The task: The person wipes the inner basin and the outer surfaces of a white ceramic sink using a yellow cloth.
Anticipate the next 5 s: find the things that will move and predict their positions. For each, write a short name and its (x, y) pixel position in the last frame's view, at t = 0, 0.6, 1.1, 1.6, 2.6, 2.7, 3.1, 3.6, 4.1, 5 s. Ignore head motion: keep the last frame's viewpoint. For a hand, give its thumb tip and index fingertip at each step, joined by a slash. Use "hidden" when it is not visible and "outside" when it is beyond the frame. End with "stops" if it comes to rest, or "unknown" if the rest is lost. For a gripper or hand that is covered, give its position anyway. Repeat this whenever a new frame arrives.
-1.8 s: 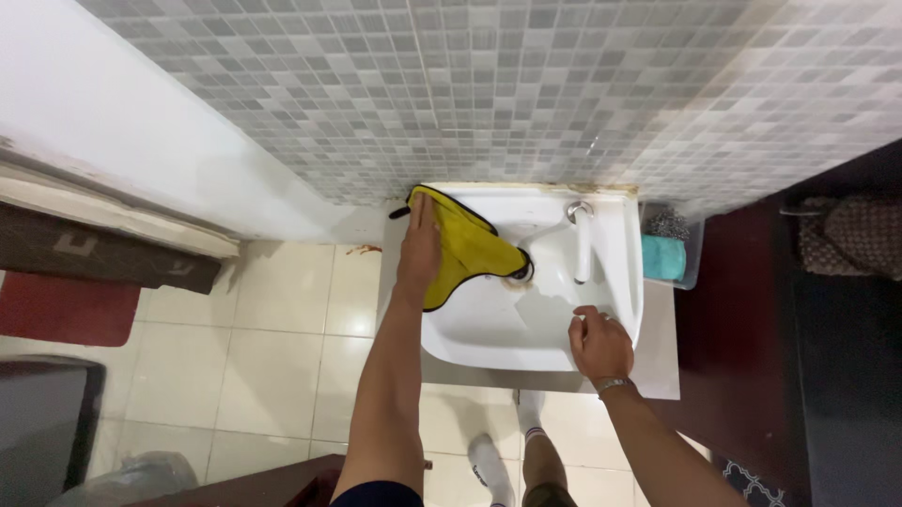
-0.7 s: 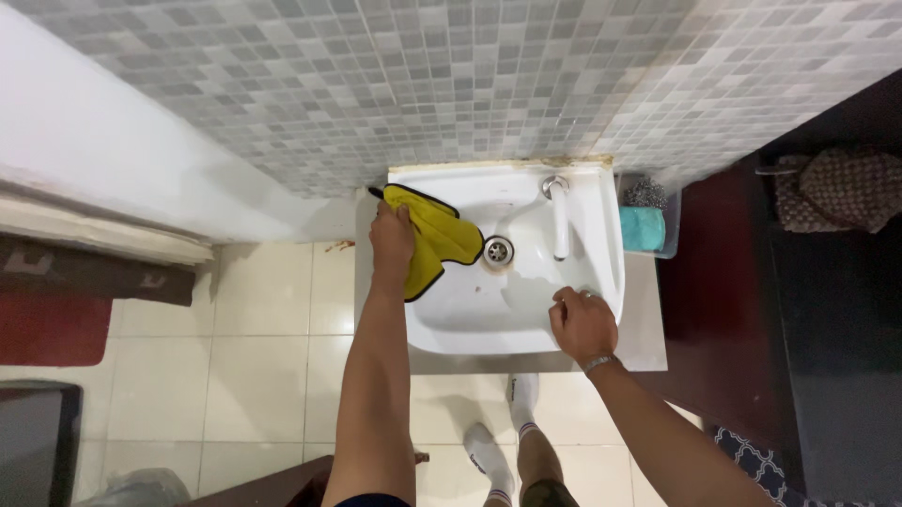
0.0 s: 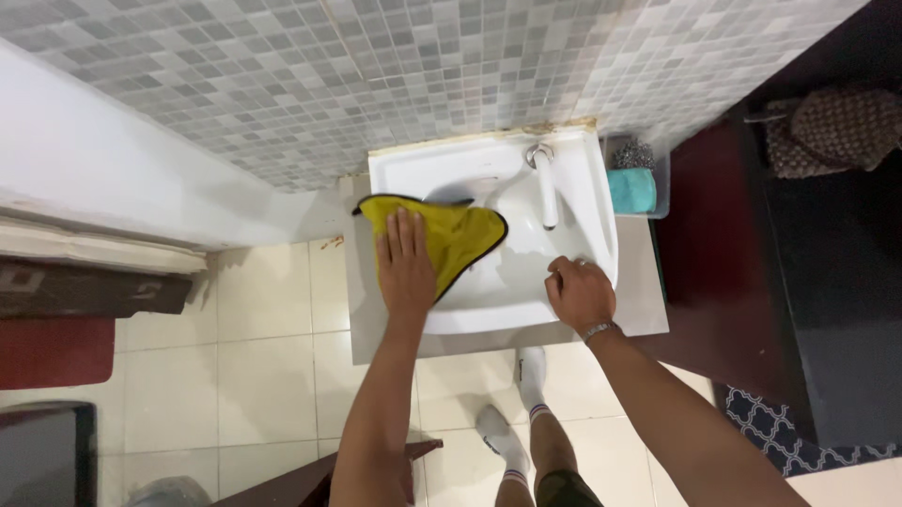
yellow cloth with black trim: (437, 239) (457, 214) (492, 192) (442, 268) (424, 204) (424, 219) (429, 284) (424, 204) (420, 248) (448, 207)
left hand: (421, 250)/(413, 212) (444, 205)/(456, 165) (488, 177)/(506, 148) (416, 288)/(406, 249) (391, 191)/(367, 165) (393, 210)/(367, 186) (402, 281)/(386, 280) (386, 156)/(380, 162) (392, 220)/(380, 221) (487, 185)/(506, 154)

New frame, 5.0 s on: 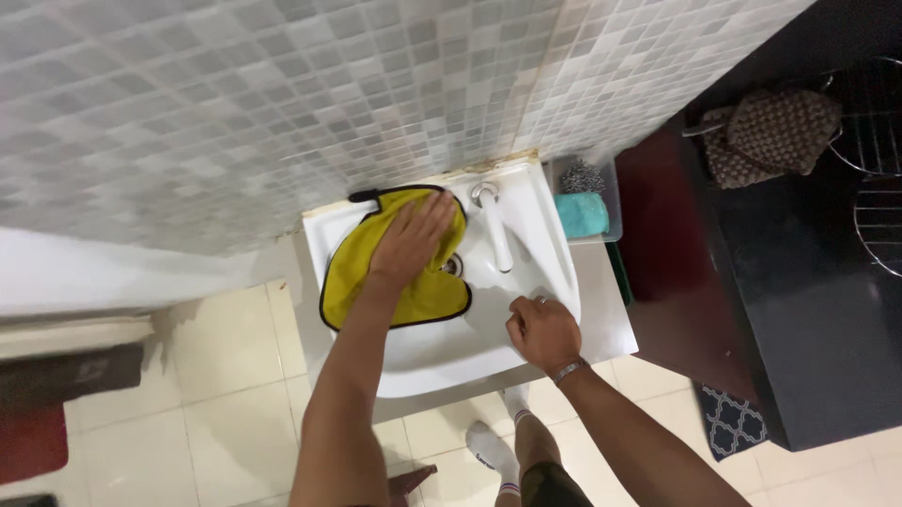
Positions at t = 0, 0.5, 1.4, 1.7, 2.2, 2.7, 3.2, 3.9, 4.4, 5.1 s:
yellow cloth with black trim: (395, 265) (431, 282) (438, 374) (504, 349) (429, 355) (347, 334) (321, 304) (500, 316) (521, 265) (458, 329)
left hand: (432, 236)/(448, 204) (453, 265)/(451, 237) (466, 357)/(445, 336) (466, 371)/(436, 348) (399, 393)/(366, 366) (257, 403)/(235, 381) (216, 393)/(209, 365) (459, 356)/(466, 328) (515, 303)/(507, 278) (401, 370)/(419, 337)
right hand: (515, 317)/(515, 313) (518, 317)/(520, 312) (505, 351)/(509, 349) (602, 277)/(605, 266) (466, 381)/(470, 337) (333, 347)/(366, 308) (313, 325)/(360, 284) (518, 318)/(554, 289) (513, 233)/(519, 184) (460, 347)/(488, 330)

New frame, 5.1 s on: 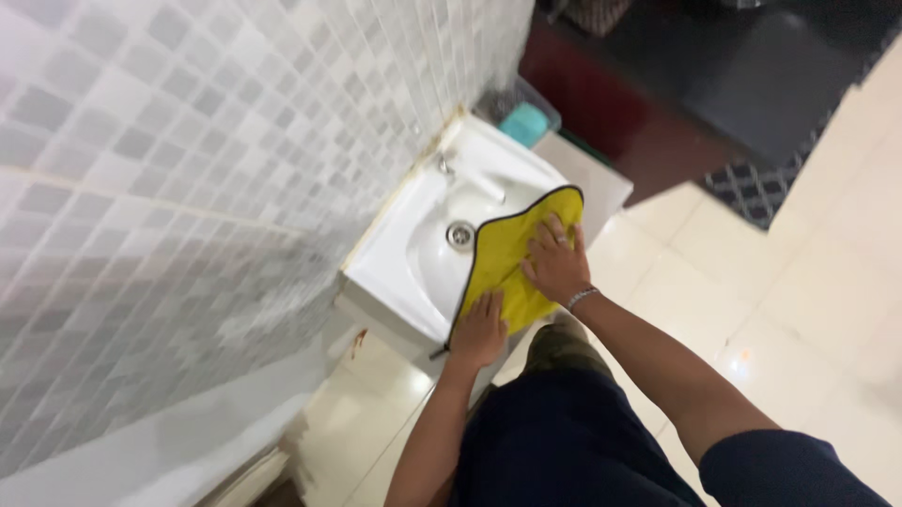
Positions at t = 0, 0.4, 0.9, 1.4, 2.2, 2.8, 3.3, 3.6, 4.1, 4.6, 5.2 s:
yellow cloth with black trim: (514, 263) (474, 298) (487, 251) (476, 298) (512, 247) (489, 267) (402, 327) (375, 304) (408, 336) (497, 279) (503, 193)
left hand: (504, 321)/(495, 293) (468, 318)/(462, 310) (484, 257)/(473, 232) (468, 311)/(475, 285) (505, 260)/(495, 235) (476, 303)/(467, 282) (384, 423)/(366, 399) (389, 426)/(372, 405) (402, 384)/(395, 364) (421, 333)/(429, 329) (495, 275)/(492, 269)
right hand: (526, 270)/(533, 246) (477, 313)/(485, 293) (496, 244)/(506, 216) (478, 316)/(493, 291) (532, 224)/(546, 188) (487, 272)/(506, 238) (400, 343)/(405, 307) (367, 307)/(353, 275) (428, 357)/(437, 318) (515, 254)/(525, 215) (478, 156)/(452, 128)

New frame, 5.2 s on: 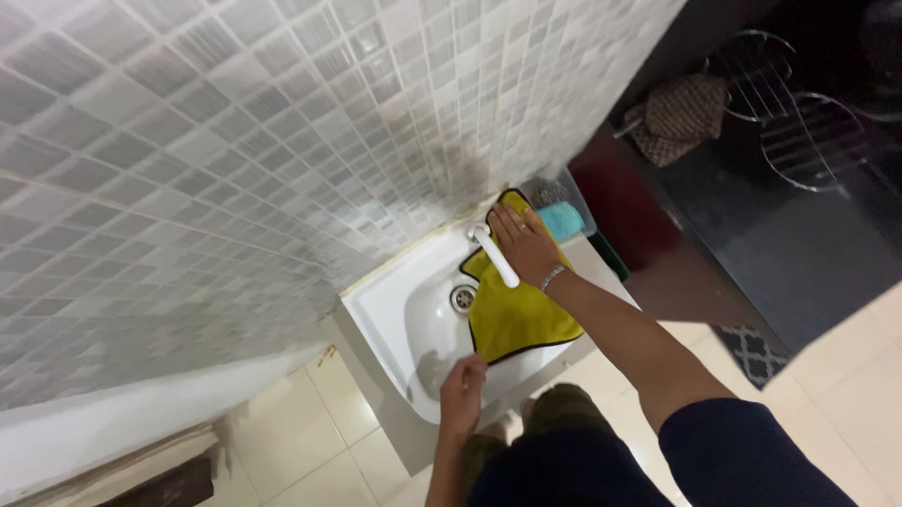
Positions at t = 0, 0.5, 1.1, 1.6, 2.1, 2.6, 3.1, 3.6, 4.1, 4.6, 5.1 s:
yellow cloth with black trim: (517, 292) (521, 323) (434, 388) (483, 338) (456, 341) (469, 401) (513, 351) (530, 294) (538, 326) (453, 407) (515, 367)
left hand: (478, 368)/(478, 359) (461, 400)/(461, 388) (423, 496)/(424, 478) (426, 422)/(428, 409) (439, 385)/(440, 374) (434, 394)/(441, 386) (444, 371)/(453, 363) (480, 360)/(482, 352) (513, 370)/(507, 342) (442, 444)/(429, 415) (516, 394)/(495, 366)
right hand: (508, 248)/(495, 214) (544, 305)/(529, 271) (435, 403)/(440, 392) (499, 324)/(504, 291) (454, 354)/(460, 342) (467, 402)/(477, 377) (544, 318)/(552, 283) (516, 250)/(506, 214) (552, 322)/(548, 286) (465, 434)/(463, 401) (607, 356)/(659, 338)

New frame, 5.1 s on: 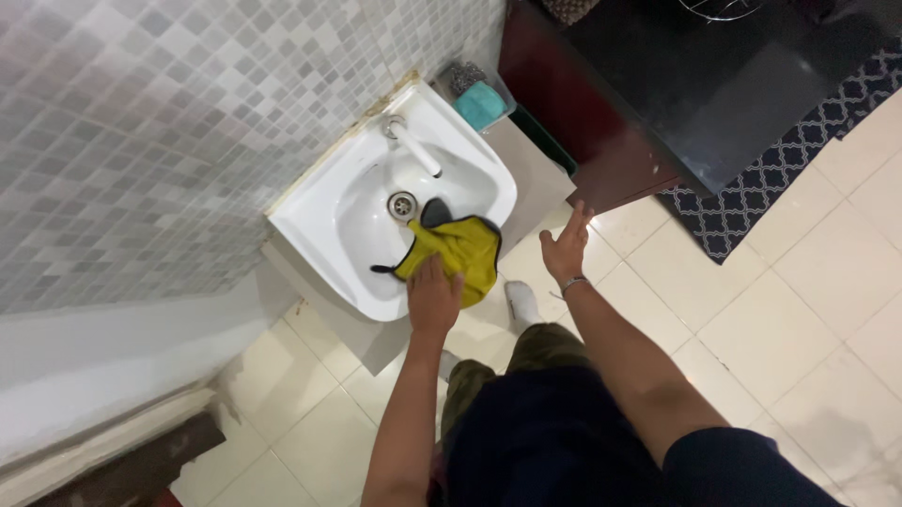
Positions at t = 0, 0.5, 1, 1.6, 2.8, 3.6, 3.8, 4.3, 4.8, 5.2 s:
yellow cloth with black trim: (454, 253) (492, 209) (389, 277) (328, 227) (453, 211) (439, 216) (436, 233) (403, 284) (346, 293) (320, 233)
left hand: (457, 277)/(435, 256) (494, 232)/(482, 219) (366, 323)/(351, 300) (309, 348)/(295, 331) (473, 246)/(458, 223) (455, 230)/(434, 224) (450, 248)/(438, 249) (413, 321)/(388, 299) (361, 356)/(333, 346) (326, 341)/(298, 340)
right hand: (546, 233)/(587, 202) (519, 223)/(507, 197) (415, 296)/(404, 274) (310, 258)/(321, 211) (476, 212)/(484, 183) (464, 204)/(454, 177) (458, 230)/(461, 201) (432, 306)/(418, 273) (362, 329)/(344, 294) (323, 270)/(303, 225)

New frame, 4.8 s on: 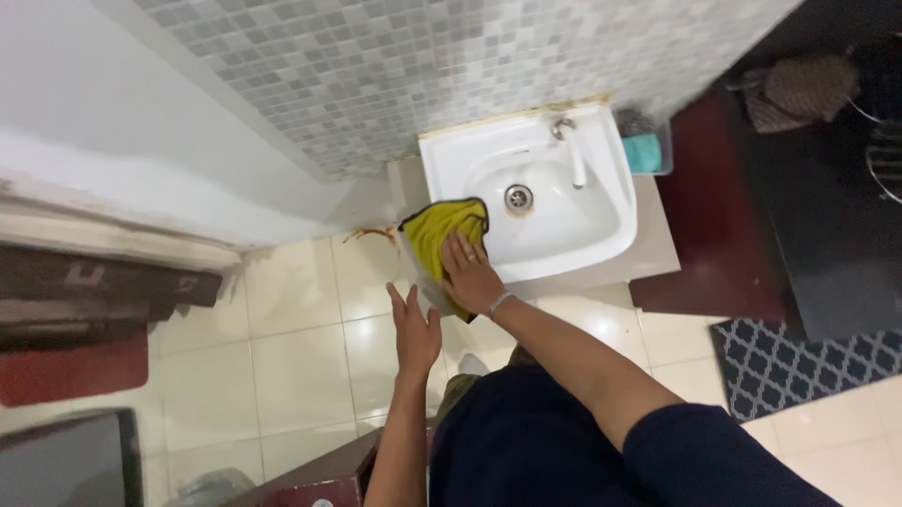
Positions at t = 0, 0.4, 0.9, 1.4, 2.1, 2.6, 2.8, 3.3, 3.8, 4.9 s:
yellow cloth with black trim: (445, 246) (451, 182) (448, 198) (516, 266) (623, 186) (611, 187) (596, 214) (523, 264) (463, 255) (460, 222)
left hand: (433, 308)/(412, 285) (421, 279)/(395, 263) (430, 294)/(407, 277) (510, 292)/(498, 264) (631, 218)/(616, 212) (621, 220)/(601, 228) (596, 249)/(574, 245) (509, 340)/(480, 323) (473, 310)/(447, 296) (456, 256)/(437, 241)
right hand: (441, 286)/(442, 246) (433, 214)/(440, 167) (447, 241)/(449, 196) (543, 282)/(550, 259) (625, 167)/(625, 125) (616, 170)/(616, 125) (619, 211)/(611, 183) (545, 290)/(539, 249) (458, 276)/(463, 230) (469, 272)/(472, 237)

